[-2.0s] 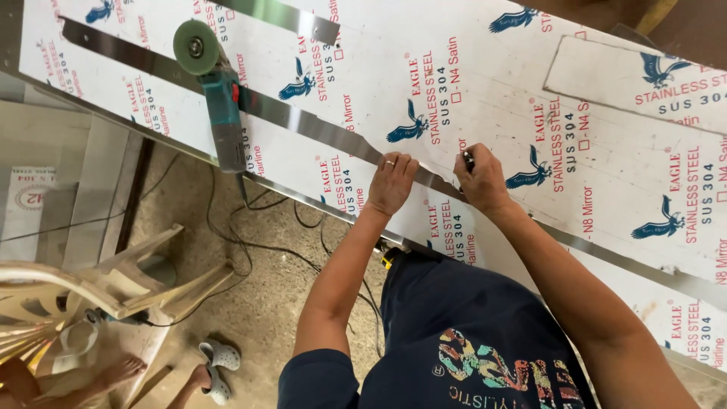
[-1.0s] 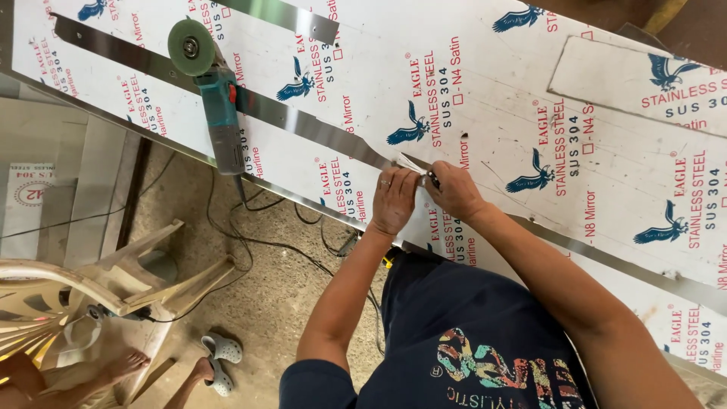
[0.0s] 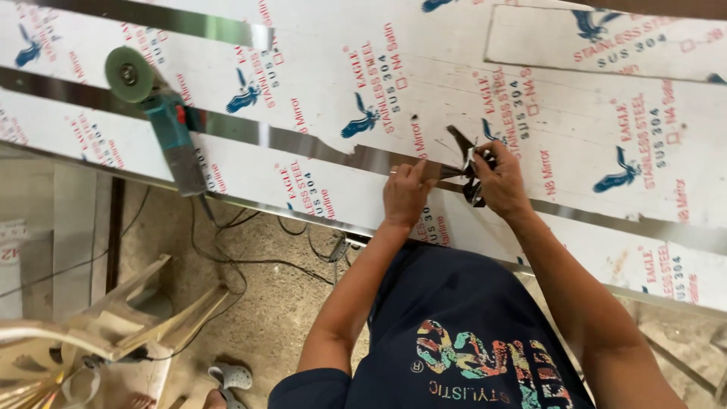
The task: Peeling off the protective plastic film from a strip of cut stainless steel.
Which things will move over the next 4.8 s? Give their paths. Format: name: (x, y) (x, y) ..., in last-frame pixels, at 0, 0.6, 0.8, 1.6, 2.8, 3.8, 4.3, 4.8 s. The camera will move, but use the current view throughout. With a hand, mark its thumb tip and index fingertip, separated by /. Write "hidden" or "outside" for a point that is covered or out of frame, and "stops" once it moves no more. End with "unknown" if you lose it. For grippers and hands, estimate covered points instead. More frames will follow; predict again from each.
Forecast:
wad of black-and-white plastic film: (475, 173) (676, 193) (653, 195) (555, 185) (488, 159) outside outside (604, 239)
left hand: (434, 182)/(425, 161) (490, 191)/(491, 170) (495, 187)/(494, 176) (456, 147)/(450, 150) (475, 155)/(473, 159) (570, 214)/(581, 204) (566, 206)/(568, 204) (516, 228)/(522, 217)
right hand: (474, 157)/(475, 158) (690, 176)/(696, 174) (644, 185)/(653, 180) (545, 189)/(548, 185) (486, 164)/(483, 157) outside outside (598, 238)/(606, 233)

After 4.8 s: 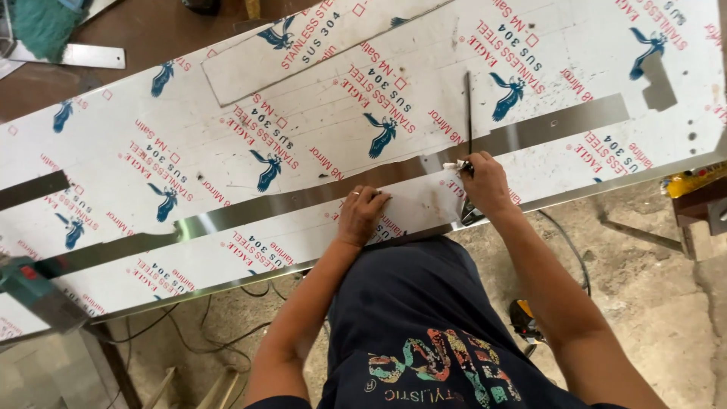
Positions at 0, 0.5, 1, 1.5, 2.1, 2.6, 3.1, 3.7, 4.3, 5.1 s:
wad of black-and-white plastic film: (466, 168) (395, 148) (348, 192) (340, 168) (253, 235) (287, 223) (259, 238) (240, 243) (220, 241) (239, 221)
left hand: (389, 207)/(386, 194) (383, 165)/(384, 155) (341, 175)/(331, 178) (270, 192)/(248, 170) (216, 230)/(192, 212) (209, 250)/(183, 257) (212, 255)/(191, 247) (209, 256)/(197, 247) (210, 256)/(191, 248) (208, 238)/(208, 241)
right hand: (461, 171)/(463, 163) (403, 138)/(382, 151) (339, 141)/(299, 160) (322, 142)/(316, 164) (250, 218)/(239, 211) (267, 203)/(277, 213) (249, 227)/(259, 232) (226, 254)/(240, 248) (205, 250)/(214, 243) (226, 228)/(234, 224)

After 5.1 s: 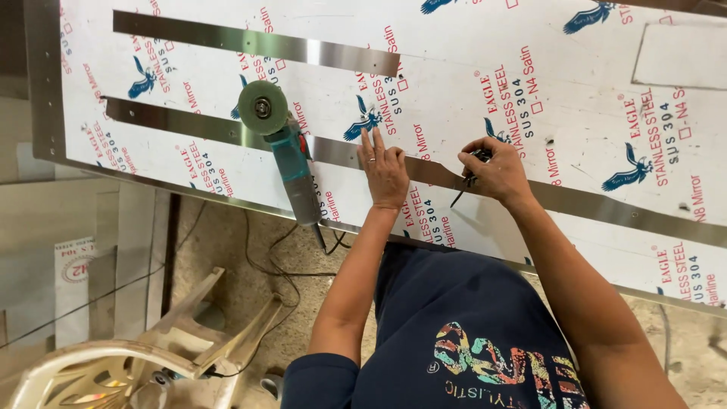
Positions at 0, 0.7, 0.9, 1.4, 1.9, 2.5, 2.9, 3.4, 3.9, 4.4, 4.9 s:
wad of black-and-white plastic film: (479, 157) (476, 153) (456, 160) (562, 170) (522, 178) (530, 192) (517, 201) (471, 193) (537, 204) (589, 182) (671, 210)
left hand: (404, 152)/(397, 154) (424, 136)/(420, 135) (451, 142)/(450, 140) (453, 180)/(448, 167) (483, 148)/(476, 147) (457, 177)/(456, 165) (456, 182)/(453, 181) (482, 188)/(481, 182) (515, 186)/(516, 176) (551, 184)/(543, 178) (561, 183)/(548, 181)
right hand: (463, 156)/(466, 156) (459, 155)/(463, 150) (448, 163)/(447, 153) (558, 153)/(551, 162) (522, 163)/(515, 169) (524, 172)/(519, 178) (513, 185)/(509, 192) (471, 178)/(449, 172) (530, 190)/(520, 203) (563, 181)/(582, 194) (642, 209)/(668, 216)

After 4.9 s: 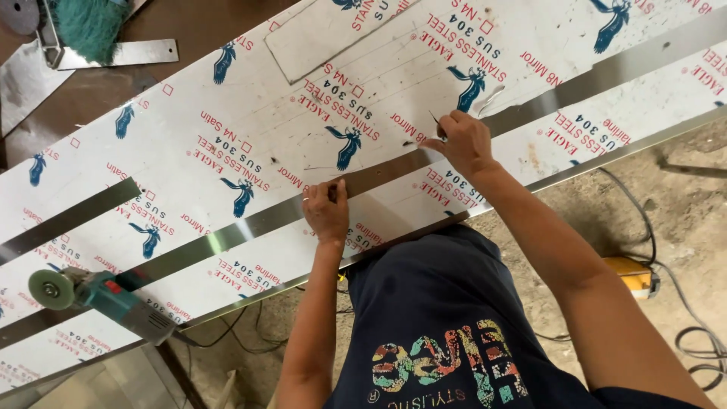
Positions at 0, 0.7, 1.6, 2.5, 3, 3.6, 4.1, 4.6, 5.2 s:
wad of black-and-white plastic film: (442, 131) (330, 191) hidden (413, 158) (469, 183) (508, 162) (494, 184) (485, 184) (485, 169)
left hand: (343, 181)/(336, 186) (337, 178)/(330, 188) (400, 163)/(391, 158) (403, 159)/(399, 154) (409, 193)/(409, 182) (389, 168)/(383, 168) (392, 168)/(386, 167) (406, 162)/(401, 161) (414, 159)/(407, 159)
right hand: (422, 147)/(445, 136) (423, 147)/(423, 145) (423, 152)/(419, 144) (412, 163)/(413, 149) (460, 185)/(462, 174) (504, 159)/(497, 153) (503, 171)/(492, 174) (490, 176)/(480, 180) (484, 169)/(475, 169)

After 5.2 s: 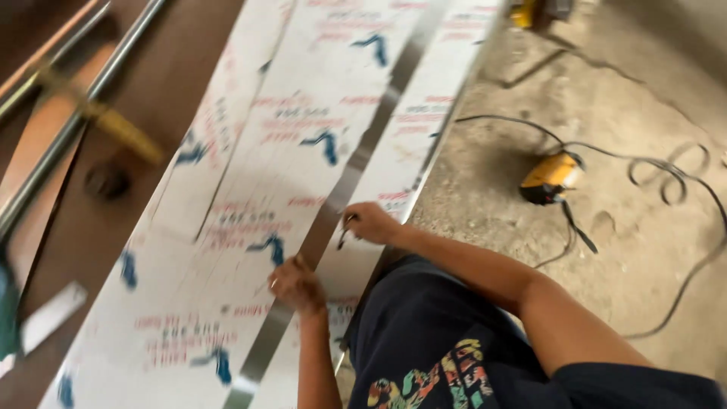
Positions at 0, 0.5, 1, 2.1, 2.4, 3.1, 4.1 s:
wad of black-and-white plastic film: (350, 220) (337, 227) hidden hidden hidden (317, 219) (311, 218)
left hand: (297, 255)/(293, 258) (277, 276)/(273, 277) (298, 318)/(294, 320) (283, 259)/(295, 235) (289, 228)/(305, 235) (327, 198)/(289, 210) (313, 211)/(310, 215)
right hand: (349, 222)/(345, 226) (324, 240)/(336, 235) (295, 287)/(299, 283) (297, 274)/(274, 249) (355, 217)/(332, 193) (356, 143)/(353, 137) (358, 138)/(364, 137)

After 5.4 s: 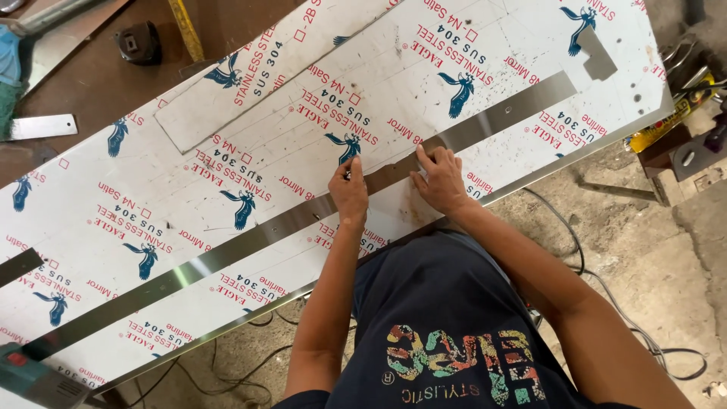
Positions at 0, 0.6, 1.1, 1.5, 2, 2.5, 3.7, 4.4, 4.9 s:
wad of black-and-white plastic film: (346, 175) (353, 178) (352, 178) (353, 178) (359, 178) (360, 179) (404, 163) (409, 168) (413, 151)
left hand: (356, 160)/(359, 158) (365, 161)/(370, 176) (364, 161)/(369, 178) (364, 162)/(368, 178) (370, 163)/(371, 177) (373, 163)/(373, 178) (404, 150)/(401, 153) (412, 157)/(407, 158) (418, 146)/(413, 149)
right hand: (413, 173)/(421, 145) (413, 172)/(419, 144) (420, 147)/(424, 148) (424, 144)/(430, 147) (428, 138)/(435, 144) (420, 142)/(426, 148) (411, 141)/(410, 132) (427, 143)/(416, 141) (424, 150)/(418, 142)

